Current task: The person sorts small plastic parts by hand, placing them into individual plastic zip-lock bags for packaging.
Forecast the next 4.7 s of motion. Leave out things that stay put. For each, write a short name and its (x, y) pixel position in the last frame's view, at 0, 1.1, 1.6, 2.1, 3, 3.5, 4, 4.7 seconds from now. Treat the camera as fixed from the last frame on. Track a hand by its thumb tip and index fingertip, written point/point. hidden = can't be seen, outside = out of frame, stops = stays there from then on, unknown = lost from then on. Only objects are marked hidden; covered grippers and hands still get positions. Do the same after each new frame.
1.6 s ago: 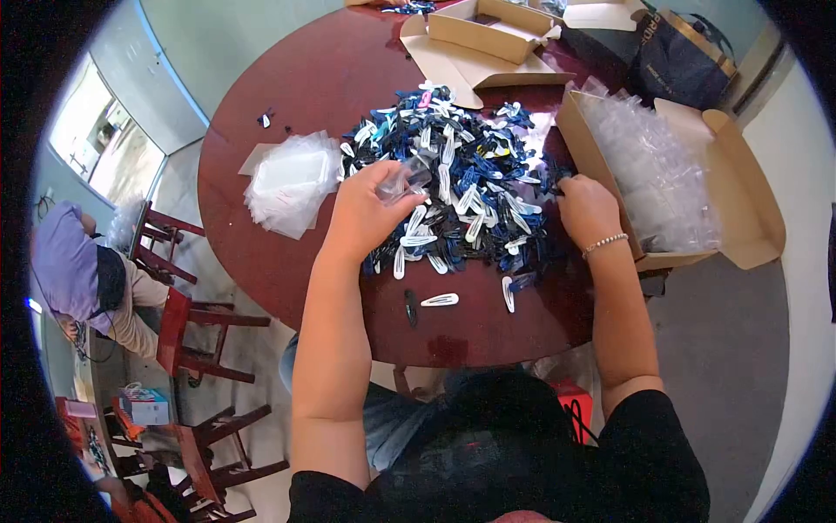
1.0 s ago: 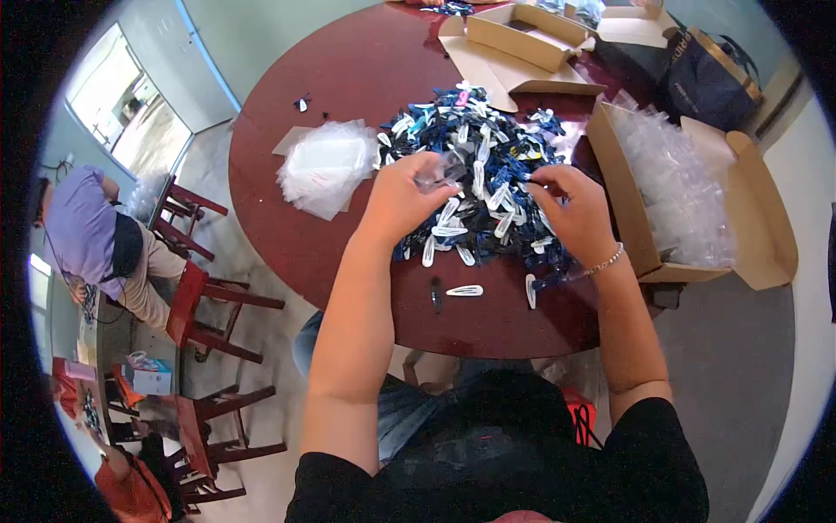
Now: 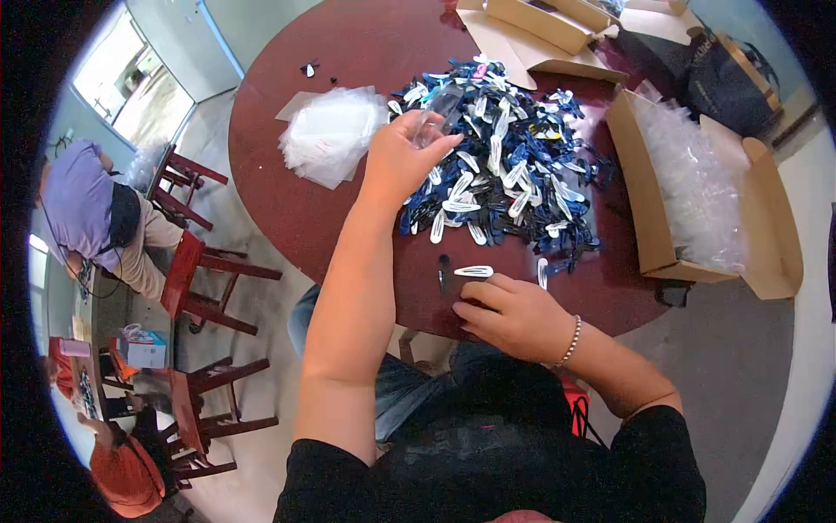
clear zip-lock bag: (438, 115) (447, 123) (455, 131) (465, 142) (455, 129) (454, 129) (467, 140) (460, 125)
left hand: (458, 142)/(439, 123) (461, 147)/(446, 132) (467, 153)/(453, 132) (478, 166)/(466, 141) (470, 155)/(455, 139) (468, 153)/(454, 136) (475, 166)/(470, 141) (468, 153)/(460, 137)
right hand: (475, 329)/(458, 309) (555, 217)/(554, 201) (566, 219)/(566, 206) (510, 154)/(510, 138) (543, 237)/(544, 220) (543, 252)/(538, 239) (520, 210)/(522, 193) (580, 251)/(576, 233)

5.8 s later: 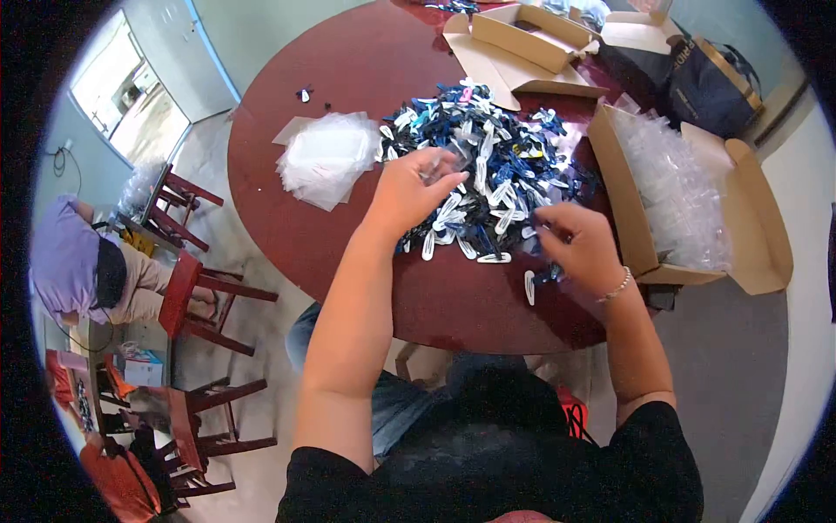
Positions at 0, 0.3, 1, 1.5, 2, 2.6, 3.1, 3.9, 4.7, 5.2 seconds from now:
clear zip-lock bag: (448, 157) (454, 157) (504, 161) (675, 211) (675, 225) hidden hidden hidden hidden hidden
clear zip-lock bag: hidden hidden hidden hidden hidden hidden hidden (310, 149) (440, 147) (446, 137)
left hand: (461, 180)/(451, 162) (465, 184)/(454, 164) (468, 190)/(468, 163) (470, 191)/(466, 169) (465, 181)/(460, 164) (381, 129)/(386, 140) (381, 132)/(377, 141) (290, 151)/(296, 143) (406, 130)/(424, 136) (426, 152)/(425, 157)
right hand: (541, 231)/(539, 215) (483, 161)/(480, 141) (538, 159)/(538, 153) (701, 205)/(701, 208) (683, 229)/(697, 215) (424, 174)/(420, 159) (362, 174)/(357, 171) (374, 166)/(379, 168) (468, 129)/(473, 122) (488, 134)/(482, 111)

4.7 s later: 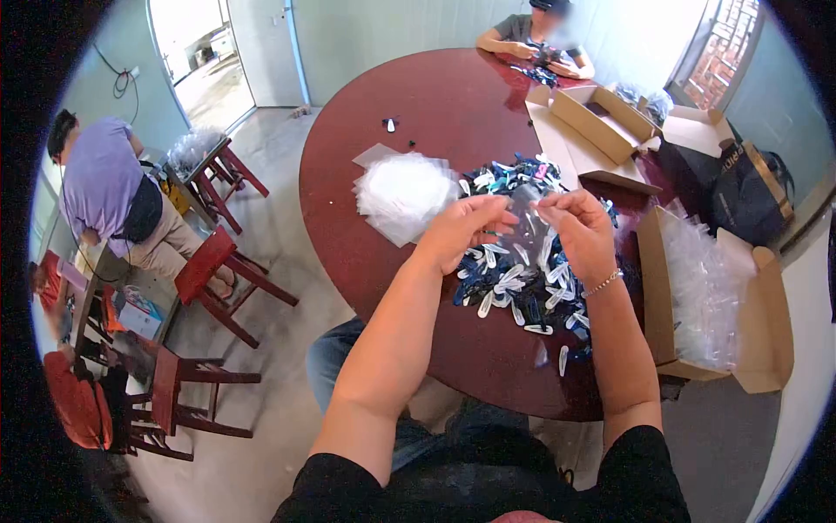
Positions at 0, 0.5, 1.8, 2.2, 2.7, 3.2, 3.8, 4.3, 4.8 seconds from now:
clear zip-lock bag: (524, 222) (529, 213) (531, 232) (518, 243) (511, 242) (512, 240) (508, 244) stops
left hand: (499, 198)/(509, 206) (509, 222)/(505, 225) (512, 231)/(516, 225) (511, 237)/(514, 229) (506, 239)/(513, 225) (511, 253)/(530, 213) (507, 251)/(526, 219) stops
right hand: (552, 213)/(558, 208) (565, 220)/(566, 199) (549, 247)/(548, 233) (535, 257)/(531, 239) (535, 252)/(526, 243) (528, 267)/(515, 253) (523, 272)/(516, 253) (522, 260)/(519, 249) (526, 275)/(514, 258)

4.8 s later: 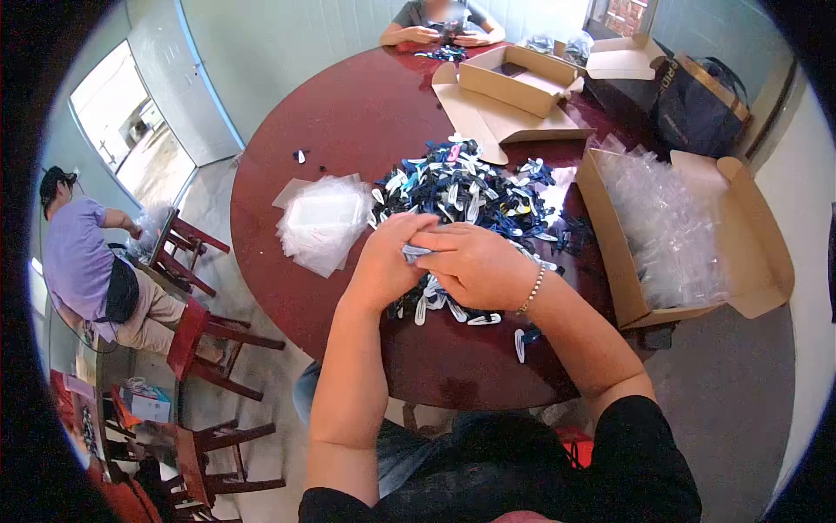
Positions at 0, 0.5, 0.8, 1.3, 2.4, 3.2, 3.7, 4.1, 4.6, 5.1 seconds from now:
clear zip-lock bag: (415, 251) (426, 232) (422, 224) (416, 215) (415, 215) (420, 224) (419, 217) (420, 230) (401, 200) (413, 211)
left hand: (427, 254)/(433, 219) (423, 242)/(414, 223) (419, 236)/(408, 218) (413, 226)/(401, 212) (412, 225)/(403, 214) (416, 232)/(406, 213) (410, 230)/(399, 213) (426, 237)/(416, 212) (407, 217)/(398, 206) (410, 224)/(396, 207)
right hand: (439, 274)/(421, 261) (491, 190)/(487, 180) (545, 189)/(545, 181) (529, 154)/(520, 148) (500, 184)/(496, 182) (463, 209)/(461, 197) (476, 208)/(477, 203) (439, 232)/(436, 216) (464, 219)/(460, 208) (460, 236)/(462, 231)

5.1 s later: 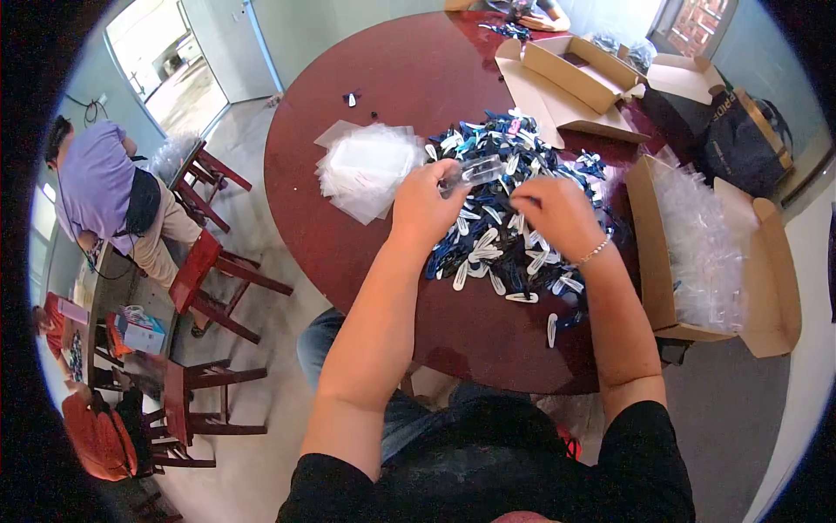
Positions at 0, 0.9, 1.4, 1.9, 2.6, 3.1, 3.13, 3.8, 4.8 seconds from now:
clear zip-lock bag: (472, 174) (467, 162) (492, 191) (444, 151) (412, 151) (415, 162) (414, 162) (449, 164) (504, 179)
left hand: (467, 186)/(454, 167) (465, 176)/(453, 161) (480, 203)/(477, 172) (446, 153)/(460, 145) (416, 145)/(447, 142) (420, 159)/(435, 146) (420, 158)/(434, 147) (455, 175)/(459, 161) (491, 210)/(494, 202)
right hand: (518, 209)/(520, 204) (512, 283)/(527, 273) (555, 209)/(559, 204) (549, 170)/(548, 156) (518, 202)/(520, 195) (488, 244)/(481, 232) (484, 246)/(477, 235) (488, 211)/(485, 196) (518, 192)/(520, 186)

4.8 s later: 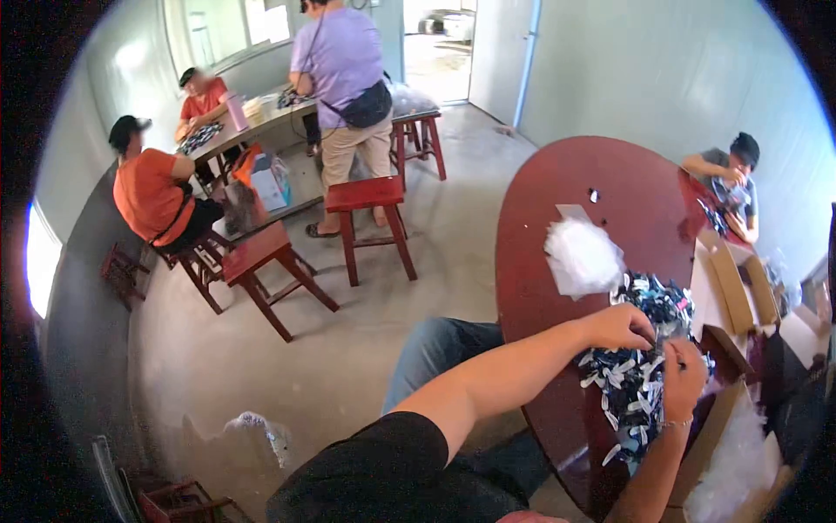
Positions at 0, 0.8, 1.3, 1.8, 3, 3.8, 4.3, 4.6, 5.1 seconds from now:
clear zip-lock bag: (667, 335) (700, 350) (722, 476) (719, 483) hidden hidden hidden hidden hidden
clear zip-lock bag: hidden hidden hidden hidden (598, 258) (644, 245) (651, 337) (660, 332) (658, 326)
left hand: (645, 349)/(649, 344) (651, 309)/(645, 324) (649, 330)/(645, 337) (647, 326)/(645, 330) (638, 355)/(632, 349) (642, 337)/(637, 335) (642, 345)/(655, 328) (648, 321)/(644, 324) (644, 320)/(641, 322)
right hand: (670, 348)/(673, 346) (701, 362)/(705, 366) (734, 475)/(731, 482) (701, 485)/(710, 478) (623, 256)/(620, 247) (652, 240)/(651, 243) (659, 350)/(662, 334) (680, 349)/(689, 337) (668, 353)/(688, 341)

